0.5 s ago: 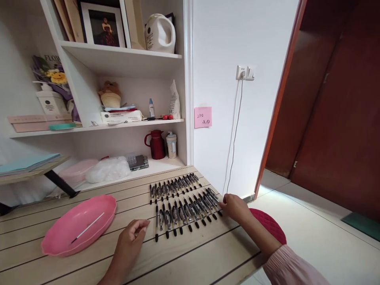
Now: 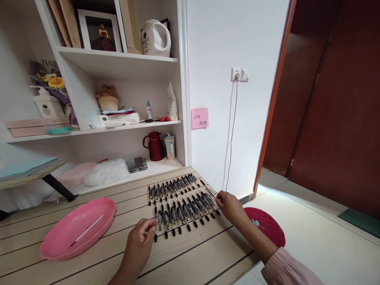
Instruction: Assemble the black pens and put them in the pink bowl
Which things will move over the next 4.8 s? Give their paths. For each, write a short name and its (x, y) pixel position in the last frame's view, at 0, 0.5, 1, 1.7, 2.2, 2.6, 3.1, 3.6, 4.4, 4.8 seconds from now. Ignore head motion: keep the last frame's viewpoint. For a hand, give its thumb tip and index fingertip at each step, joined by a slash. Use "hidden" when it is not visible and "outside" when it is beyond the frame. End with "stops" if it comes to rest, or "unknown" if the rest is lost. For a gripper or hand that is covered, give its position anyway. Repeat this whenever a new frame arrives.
black pen: (209, 190) (180, 228) (180, 216) (186, 221) (186, 222) (185, 222) (184, 221) (180, 220) stops
left hand: (157, 226)/(160, 224) (179, 211)/(181, 218) (182, 217)/(186, 226) (190, 225)/(194, 235) (189, 226)/(193, 235) (190, 227)/(195, 234) (190, 227)/(194, 234) (186, 224)/(190, 233) stops
right hand: (217, 201)/(217, 203) (210, 197)/(210, 199) (219, 197)/(216, 194) (194, 198)/(194, 194) (192, 205)/(191, 198) (191, 206)/(191, 198) (189, 206)/(189, 205) (186, 203)/(185, 205) (185, 202)/(183, 203) (185, 205)/(183, 205)

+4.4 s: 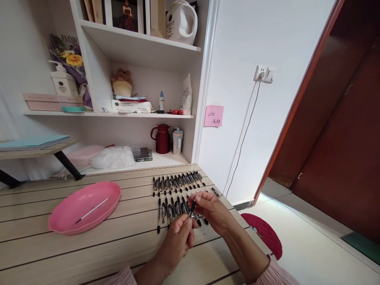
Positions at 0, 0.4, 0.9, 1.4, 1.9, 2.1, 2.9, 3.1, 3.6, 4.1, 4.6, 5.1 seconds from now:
black pen: (191, 215) (190, 215) (188, 216) (190, 211) (188, 205) (190, 204) (189, 199) (184, 201) (96, 192) (100, 207) stops
black pen: (216, 205) (216, 205) (216, 205) (216, 205) (216, 205) (216, 205) (216, 205) (216, 205) (216, 205) (216, 205) (202, 217) (184, 220)
clear and black pen cap: hidden (215, 192) (216, 188) (217, 186) (196, 185) (195, 187) (190, 195) (187, 195) (106, 182) (106, 188) (105, 196) (105, 196)
left hand: (193, 218)/(196, 229) (193, 219)/(196, 229) (188, 215)/(192, 225) (188, 214)/(192, 225) (188, 215)/(192, 225) (188, 215)/(192, 225) (187, 213)/(191, 223) (186, 211)/(190, 212) (107, 197)/(110, 193) (123, 201)/(125, 193) (180, 229)/(189, 222) (182, 211)/(184, 211)
right hand: (195, 198)/(192, 199) (196, 201)/(192, 200) (208, 181)/(203, 183) (215, 189)/(216, 190) (196, 184)/(195, 178) (195, 186)/(195, 181) (187, 199)/(186, 196) (190, 196)/(186, 191) (219, 189)/(218, 189) (224, 198)/(226, 204) (227, 213)/(225, 215) (192, 233)/(196, 235)

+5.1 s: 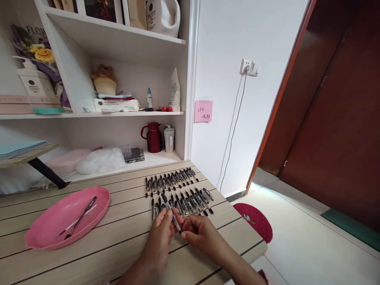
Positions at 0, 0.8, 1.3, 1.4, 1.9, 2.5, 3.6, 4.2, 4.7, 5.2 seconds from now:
clear and black pen cap: (208, 194) (208, 194) (208, 194) (208, 194) (208, 194) (208, 194) (208, 194) (208, 194) (208, 191) (199, 186)
left hand: (174, 210)/(177, 210) (178, 220)/(182, 229) (182, 225)/(186, 233) (182, 225)/(186, 233) (183, 225)/(186, 234) (183, 227)/(187, 233) (183, 225)/(185, 234) (182, 225)/(185, 232) stops
right hand: (186, 231)/(189, 232) (217, 199)/(214, 194) (192, 196)/(191, 193) (190, 198)/(189, 196) (189, 203)/(187, 202) (188, 202)/(186, 203) (187, 205)/(187, 204) (189, 201)/(187, 200) (210, 194)/(210, 191) (199, 186)/(200, 183)

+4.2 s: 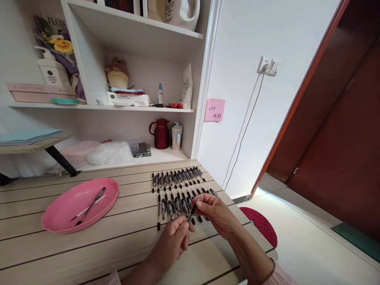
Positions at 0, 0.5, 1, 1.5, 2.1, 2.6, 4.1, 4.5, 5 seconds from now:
black pen: (189, 217) (188, 215) (188, 216) (188, 215) (189, 212) (89, 190) (88, 208) stops
black pen: (212, 203) (212, 203) (212, 203) (212, 203) (212, 203) (212, 203) (175, 224) (175, 227) (180, 219)
clear and black pen cap: (214, 192) (215, 191) (209, 186) (196, 198) (194, 202) (99, 182) (100, 195) stops
left hand: (190, 223)/(193, 231) (188, 220)/(191, 229) (189, 221)/(192, 229) (189, 221)/(191, 229) (187, 221)/(190, 227) (89, 198)/(93, 197) (177, 215)/(178, 218) (178, 217)/(180, 223) (184, 223)/(188, 233)
right hand: (199, 200)/(196, 199) (217, 194)/(217, 192) (209, 185)/(209, 183) (194, 199)/(194, 196) (192, 206)/(191, 202) (228, 209)/(228, 212) (204, 215)/(204, 222) (214, 199)/(218, 204) (224, 207)/(223, 209)

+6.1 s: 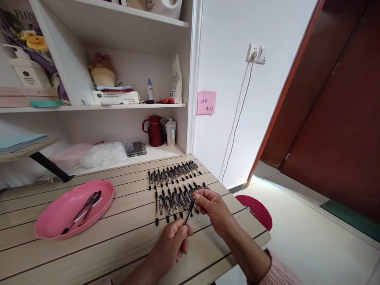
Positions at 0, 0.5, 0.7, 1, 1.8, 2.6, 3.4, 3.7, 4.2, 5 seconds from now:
black pen: (187, 217) (187, 217) (187, 217) (187, 215) (185, 215) (185, 214) (183, 214) (183, 214) (184, 213) (175, 200)
clear and black pen cap: hidden hidden hidden hidden hidden hidden (206, 179) (198, 180) (190, 193) (179, 187)
left hand: (189, 226)/(190, 236) (189, 226)/(191, 235) (189, 226)/(191, 234) (189, 225)/(190, 233) (186, 223)/(188, 231) (185, 223)/(187, 232) (184, 221)/(186, 230) (184, 221)/(186, 230) (185, 221)/(186, 230) (174, 211)/(177, 213)
right hand: (195, 194)/(193, 197) (195, 195)/(195, 199) (194, 196)/(195, 202) (195, 198)/(191, 197) (191, 197)/(192, 196) (191, 196)/(192, 198) (205, 180)/(203, 178) (198, 181)/(196, 176) (188, 192)/(189, 188) (203, 181)/(203, 184)

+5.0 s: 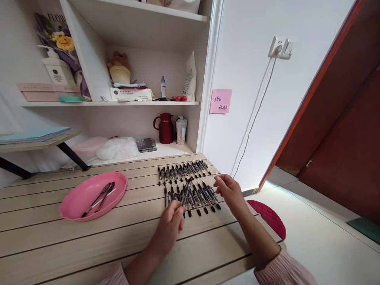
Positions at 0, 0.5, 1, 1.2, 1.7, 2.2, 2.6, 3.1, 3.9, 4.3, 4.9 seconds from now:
black pen: (185, 196) (100, 182) (103, 190) (104, 193) stops
black pen: (212, 196) (212, 196) (212, 196) (210, 193) (214, 196) (212, 193) (207, 194) (191, 216) (202, 212) (203, 212) (201, 206)
clear and black pen cap: (189, 184) (107, 173) (109, 180) (110, 183) stops
left hand: (183, 207)/(186, 210) (100, 189)/(99, 197) (118, 187)/(118, 185) (161, 199)/(164, 193) (206, 222)/(213, 225) (207, 225)/(215, 227) (201, 208)/(202, 204) (192, 203)/(195, 209) (202, 212)/(206, 223) (203, 213)/(206, 222) (203, 211)/(204, 218)
right hand: (214, 180)/(213, 183) (214, 200)/(221, 209) (218, 201)/(221, 208) (221, 198)/(224, 205) (224, 200)/(223, 204) (219, 204)/(221, 207) (214, 207)/(217, 214) (223, 197)/(221, 187) (217, 186)/(214, 184) (214, 192)/(211, 192) (211, 187)/(206, 187)

